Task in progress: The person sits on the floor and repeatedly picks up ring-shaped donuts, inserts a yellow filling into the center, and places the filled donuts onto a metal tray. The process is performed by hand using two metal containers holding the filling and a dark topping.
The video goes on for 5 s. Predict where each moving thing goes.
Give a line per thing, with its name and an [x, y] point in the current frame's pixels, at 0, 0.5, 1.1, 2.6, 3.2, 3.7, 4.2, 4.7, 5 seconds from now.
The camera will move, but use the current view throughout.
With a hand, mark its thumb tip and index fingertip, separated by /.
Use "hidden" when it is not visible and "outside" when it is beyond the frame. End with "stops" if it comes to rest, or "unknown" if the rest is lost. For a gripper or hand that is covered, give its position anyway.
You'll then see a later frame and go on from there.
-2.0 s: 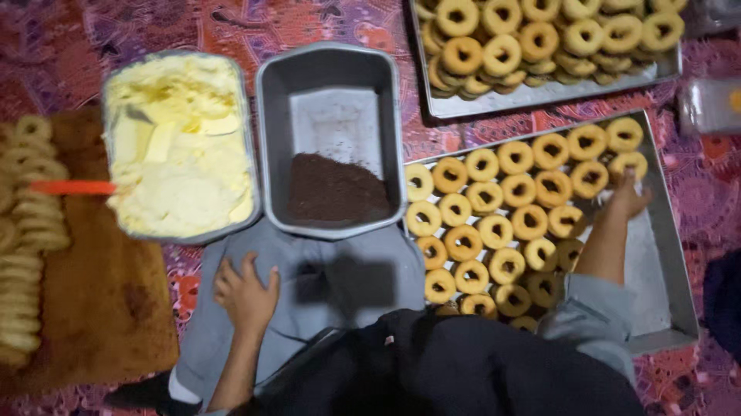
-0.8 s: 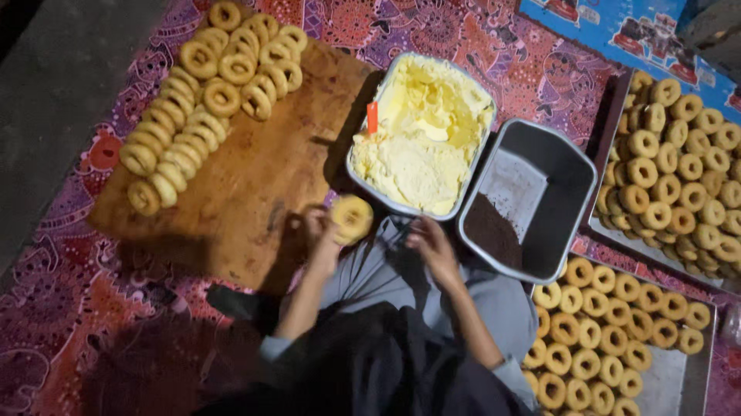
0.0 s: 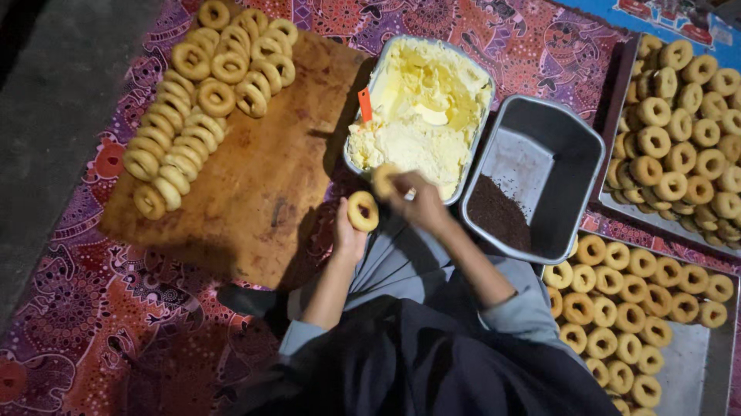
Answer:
golden ring donut: [387, 180] [370, 200] [422, 163] [532, 199] [710, 347] [679, 337] [665, 333] stops
golden ring donut: [362, 211] [362, 215] [374, 204] [529, 205] [706, 350] hidden hidden hidden hidden
left hand: [343, 200]/[359, 196] [346, 200]/[367, 193] [354, 203]/[370, 192] [509, 199]/[520, 191] [438, 213]/[438, 195] [423, 235]/[418, 215] [314, 210]/[304, 203] [152, 181]/[117, 181] [197, 211]/[179, 212]
right hand: [391, 202]/[389, 186] [385, 210]/[385, 198] [406, 188]/[408, 174] [562, 212]/[585, 200] [714, 348]/[720, 351] [684, 331]/[709, 346] [549, 267]/[561, 259] [468, 225]/[470, 215] [420, 232]/[421, 225]

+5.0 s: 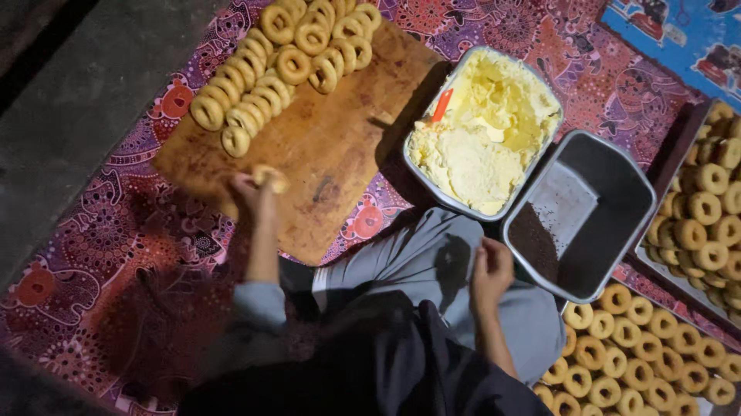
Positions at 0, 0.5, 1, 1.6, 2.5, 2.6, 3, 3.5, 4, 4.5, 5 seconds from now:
golden ring donut: [271, 179] [476, 249] [438, 243] [462, 180] [430, 199] [448, 199] [477, 224] [496, 243] [562, 257] [576, 244] [680, 402]
browned ring donut: [259, 180] [435, 264] [427, 245] [417, 213] [414, 211] [421, 210] [430, 218] [470, 233] [536, 234] [578, 249] [682, 407]
left hand: [273, 175]/[255, 173] [428, 236]/[433, 246] [418, 224]/[436, 228] [398, 203]/[414, 199] [401, 201]/[421, 195] [401, 203]/[421, 196] [412, 209]/[431, 203] [457, 225]/[474, 220] [542, 238]/[536, 234] [555, 233]/[567, 236] [546, 244]/[549, 238]
right hand: [483, 247]/[485, 241] [481, 247]/[490, 244] [462, 238]/[465, 229] [455, 194]/[458, 179] [451, 209]/[451, 195] [451, 217]/[454, 202] [472, 250]/[473, 231] [516, 258]/[524, 246] [585, 265]/[584, 253] [626, 268]/[650, 257] outside/[689, 409]

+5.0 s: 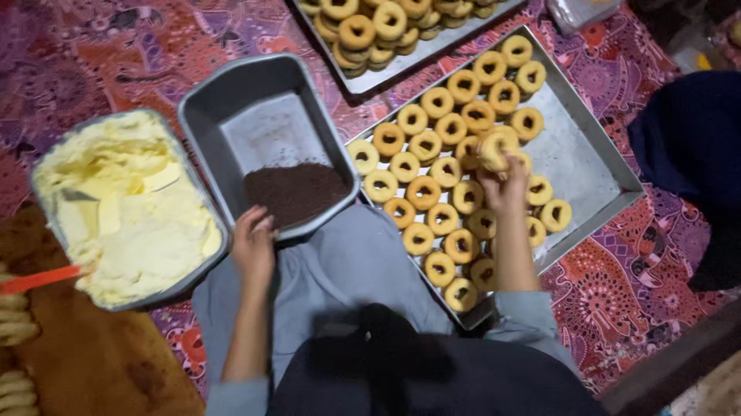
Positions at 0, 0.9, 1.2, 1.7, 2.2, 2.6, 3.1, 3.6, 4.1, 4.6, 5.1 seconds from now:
wooden board: [75, 341] [75, 341] [75, 341] [25, 376] [45, 395] [78, 411] outside stops
golden ring donut: [498, 147] [519, 107] stops
pale ring donut: hidden hidden hidden hidden hidden hidden hidden outside outside outside [123, 379]
browned ring donut: hidden hidden hidden hidden hidden hidden hidden outside outside outside [116, 392]
golden ring donut: hidden hidden hidden hidden hidden hidden hidden [97, 399] [75, 391] stops
left hand: [264, 224]/[262, 216] [203, 318]/[190, 318] [165, 383]/[159, 403] outside outside outside outside [102, 407]/outside outside outside [132, 377]/[135, 376]
right hand: [507, 155]/[501, 151] [536, 119]/[560, 123] [454, 191]/[470, 182] [388, 222]/[396, 209] [342, 240]/[344, 230] [311, 257]/[311, 246] [255, 268]/[251, 256] [258, 273]/[255, 263] [280, 268]/[277, 259] [233, 293]/[227, 286] [155, 357]/[159, 348]

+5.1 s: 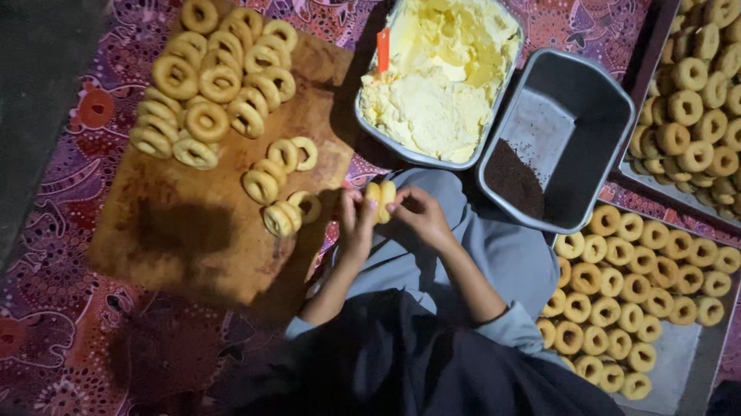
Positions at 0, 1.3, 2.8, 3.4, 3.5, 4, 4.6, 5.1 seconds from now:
pale ring donut: [387, 200] [385, 160] [544, 182] [644, 308] [674, 354] [647, 344] [654, 347] [654, 347]
browned ring donut: [373, 202] [378, 169] [530, 180] [667, 313] [697, 359] hidden hidden hidden
pale ring donut: [288, 215] [288, 215] [288, 215] [288, 215] [288, 215] [288, 215] [285, 205] [363, 199]
golden ring donut: [278, 221] [278, 221] [278, 221] [278, 221] [278, 221] [278, 221] [277, 212] [353, 210]
left hand: [372, 201]/[364, 200] [359, 162]/[374, 151] [505, 175]/[515, 178] [509, 184]/[507, 169] [478, 182]/[477, 169] [281, 225]/[269, 220] [303, 212]/[281, 201] [337, 183]/[352, 186]
right hand: [388, 204]/[393, 201] [414, 167]/[407, 153] [574, 198]/[580, 189] [665, 320]/[670, 317] [705, 353]/[705, 358] [678, 326]/[680, 335] [516, 227]/[526, 213] [378, 221]/[378, 194]

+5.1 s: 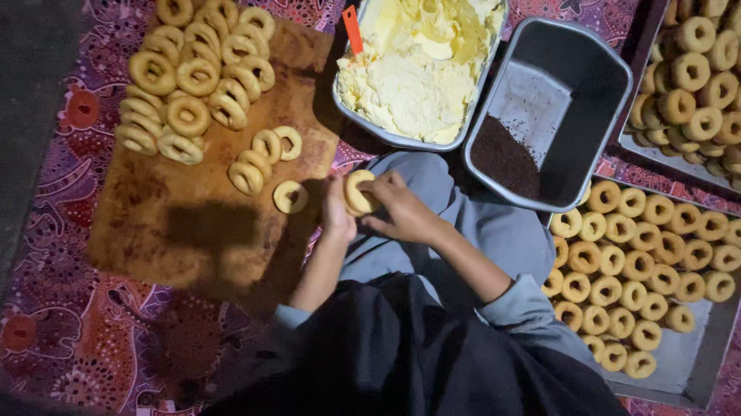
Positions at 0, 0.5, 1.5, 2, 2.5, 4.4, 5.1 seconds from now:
pale ring donut: [361, 190] [365, 141] [384, 141] [450, 156] [539, 163] [707, 325] [709, 320]
golden ring donut: [353, 201] [353, 166] [366, 164] [437, 167] [506, 149] [718, 335] hidden
pale ring donut: [291, 196] [291, 196] [291, 196] [291, 196] [291, 196] [291, 196] [207, 144]
left hand: [335, 175]/[351, 177] [335, 148]/[352, 145] [353, 167]/[365, 153] [426, 171]/[438, 159] [506, 151]/[503, 145] [278, 205]/[240, 203] [233, 155]/[209, 139]
right hand: [376, 212]/[374, 186] [376, 148]/[376, 131] [389, 165]/[389, 145] [470, 171]/[478, 155] [565, 169]/[562, 156] [713, 306]/outside [573, 203]/[594, 198]

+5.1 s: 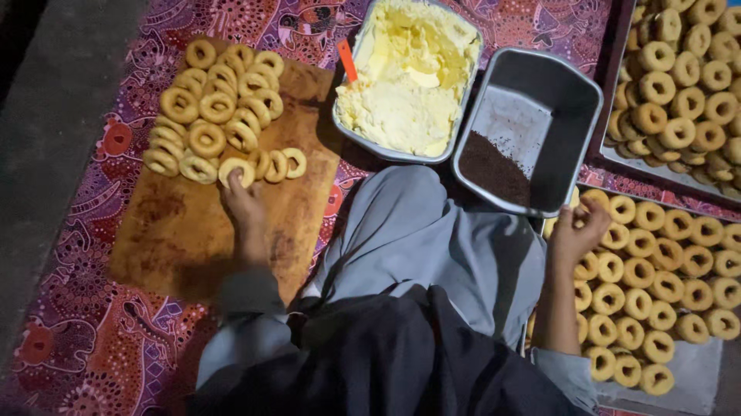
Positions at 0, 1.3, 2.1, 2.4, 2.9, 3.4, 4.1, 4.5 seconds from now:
pale ring donut: [236, 173] [370, 149] [388, 147] [399, 118] [441, 158] [540, 171] [552, 158] [727, 326]
golden ring donut: hidden [363, 183] [363, 172] [363, 173] [423, 179] [500, 169] [532, 165] [703, 325]
left hand: [257, 183]/[238, 168] [345, 172]/[361, 166] [349, 174]/[357, 161] [348, 180]/[353, 164] [414, 176]/[423, 170] [503, 167]/[499, 162] [513, 164]/[523, 158] [486, 169]/[490, 162]
right hand: [568, 206]/[586, 199] [386, 162]/[379, 146] [385, 175]/[378, 160] [391, 145]/[386, 133] [453, 175]/[452, 162] [550, 175]/[544, 167] [564, 168]/[565, 160] [719, 332]/[718, 331]

